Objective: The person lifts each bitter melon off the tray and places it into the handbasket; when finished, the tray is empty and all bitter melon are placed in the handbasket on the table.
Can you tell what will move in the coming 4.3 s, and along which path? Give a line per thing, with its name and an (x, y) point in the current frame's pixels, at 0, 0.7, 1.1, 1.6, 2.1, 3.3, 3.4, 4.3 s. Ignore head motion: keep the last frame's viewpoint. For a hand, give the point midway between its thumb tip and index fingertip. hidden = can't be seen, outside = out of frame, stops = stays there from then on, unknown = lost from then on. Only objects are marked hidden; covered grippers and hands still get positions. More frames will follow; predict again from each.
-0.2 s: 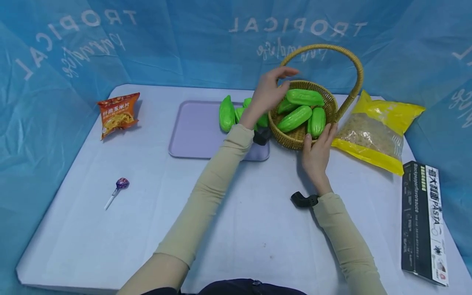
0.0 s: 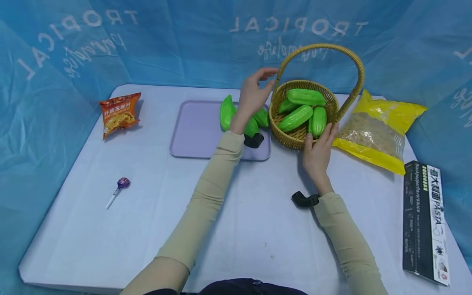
green bitter melon: (227, 113) (227, 113) (227, 113) (229, 114) (229, 113) (254, 100) (264, 102) (313, 98)
left hand: (271, 77) (225, 84) (219, 95) (221, 102) (224, 107) (250, 100) (258, 102) (313, 89)

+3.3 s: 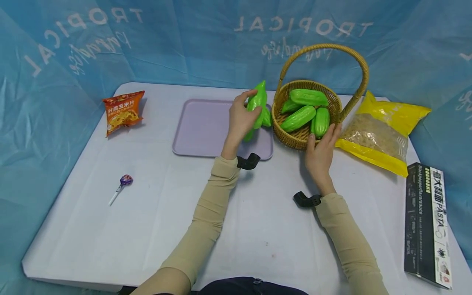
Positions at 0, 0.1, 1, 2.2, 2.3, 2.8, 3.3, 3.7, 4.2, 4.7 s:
green bitter melon: (257, 100) (267, 102) (316, 98) (330, 109) (330, 109) (329, 108) (323, 107) (318, 110) stops
left hand: (253, 100) (262, 101) (316, 89) (327, 101) (325, 101) (318, 99) (310, 103) (312, 95) (317, 84) (286, 81)

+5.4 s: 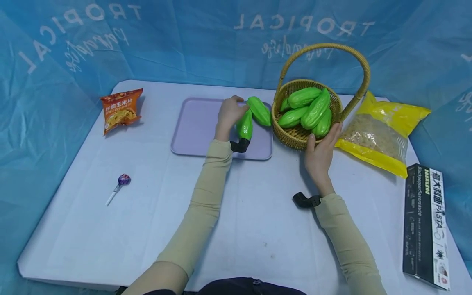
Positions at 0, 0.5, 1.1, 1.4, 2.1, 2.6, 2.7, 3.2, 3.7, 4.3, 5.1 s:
green bitter melon: (246, 125) (246, 126) (243, 122) (242, 114) (267, 99) (296, 87) (301, 87) (306, 95) (305, 99) (309, 100) (298, 107)
left hand: (242, 103) (241, 110) (238, 108) (237, 100) (265, 85) (296, 81) (301, 82) (306, 91) (303, 97) (305, 97) (315, 89)

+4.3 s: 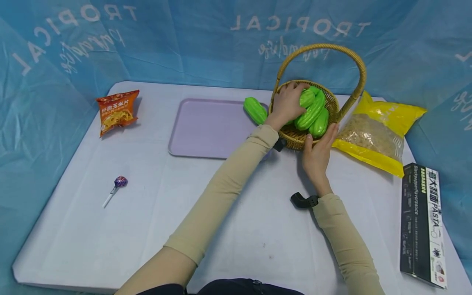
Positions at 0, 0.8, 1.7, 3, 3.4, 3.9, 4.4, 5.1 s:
green bitter melon: (305, 100) (294, 107) stops
green bitter melon: (255, 111) (255, 111) (255, 111) (259, 112) (259, 113) (251, 105) (254, 93) (281, 85)
left hand: (302, 98) (312, 90) (269, 64) (252, 101) (252, 102) (245, 93) (247, 80) (278, 69)

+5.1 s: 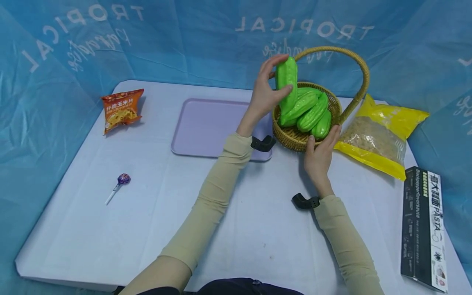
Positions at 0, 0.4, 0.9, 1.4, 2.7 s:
green bitter melon: (287, 84) (307, 81) (320, 93) (323, 111) (317, 128)
left hand: (282, 70) (307, 72) (322, 88) (322, 110) (311, 126)

